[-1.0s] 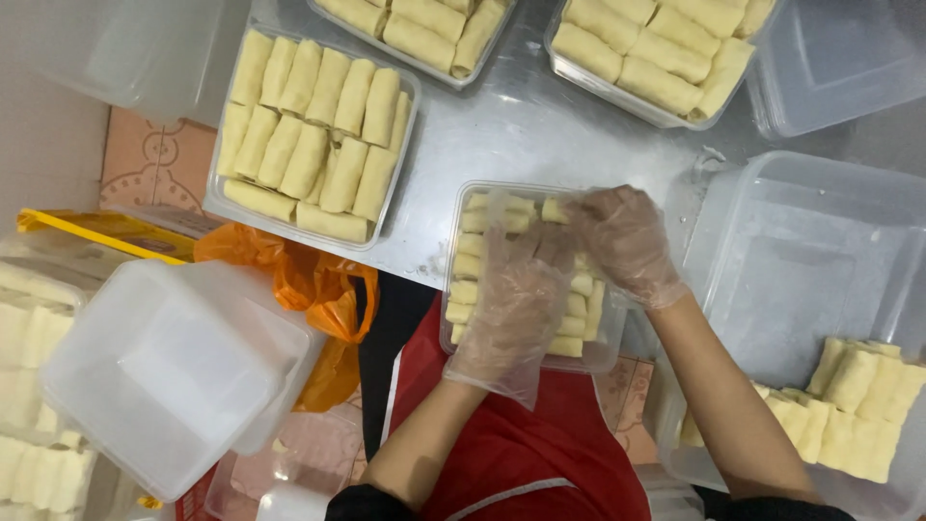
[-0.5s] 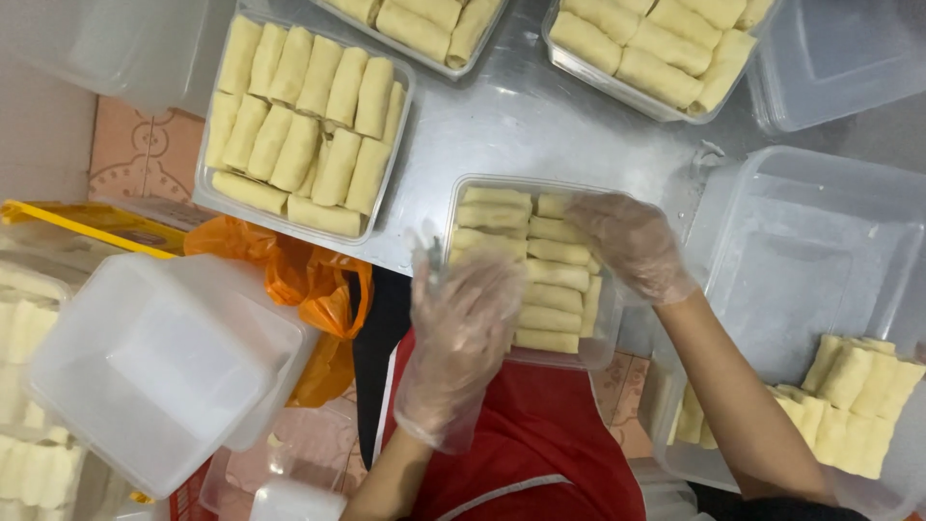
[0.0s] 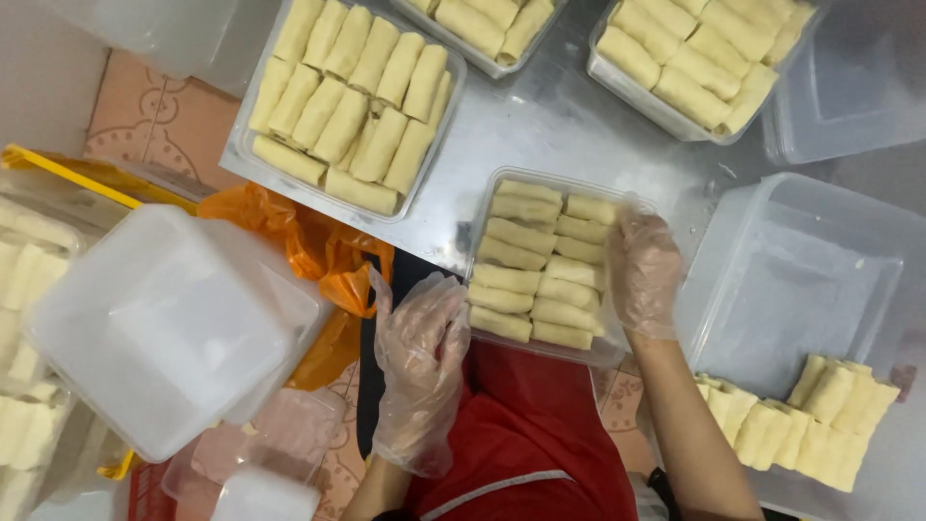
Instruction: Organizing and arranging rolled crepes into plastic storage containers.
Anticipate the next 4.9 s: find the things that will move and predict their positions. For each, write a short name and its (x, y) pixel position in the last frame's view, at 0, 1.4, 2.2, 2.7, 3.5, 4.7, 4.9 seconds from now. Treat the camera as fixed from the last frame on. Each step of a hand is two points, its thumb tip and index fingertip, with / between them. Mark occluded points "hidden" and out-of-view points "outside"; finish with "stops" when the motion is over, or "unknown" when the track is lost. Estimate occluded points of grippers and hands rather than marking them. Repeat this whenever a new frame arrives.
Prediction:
left hand: (463, 313)/(459, 286) (477, 310)/(468, 268) stops
right hand: (618, 223)/(622, 221) (581, 276)/(593, 211) (580, 275)/(592, 210) (580, 258)/(590, 204) (582, 252)/(581, 223) (548, 332)/(565, 209) (546, 312)/(589, 203)

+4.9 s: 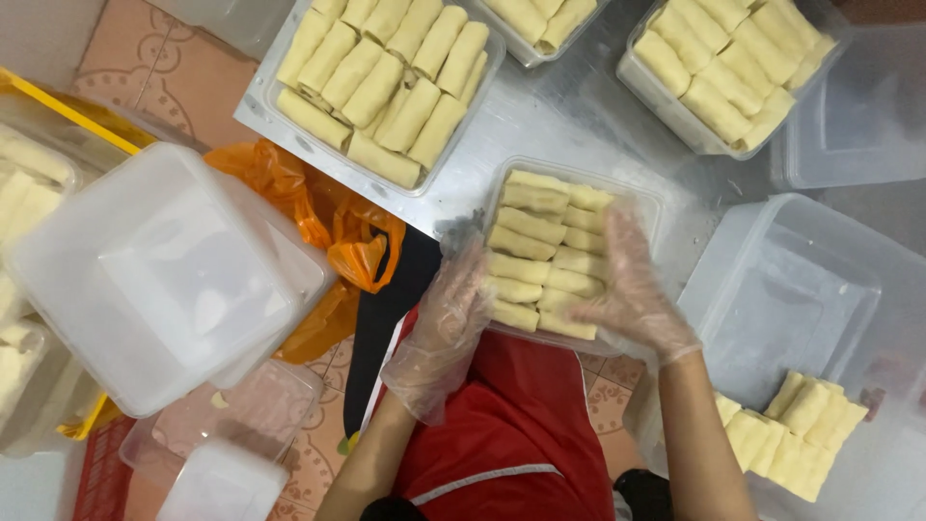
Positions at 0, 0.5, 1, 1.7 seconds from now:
left hand: (488, 296)/(485, 252) (487, 292)/(484, 250) (490, 295)/(484, 250) (604, 349)/(588, 296)
right hand: (556, 305)/(606, 202) (620, 202)/(627, 192) (598, 203)/(618, 192) (759, 318)/(775, 311)

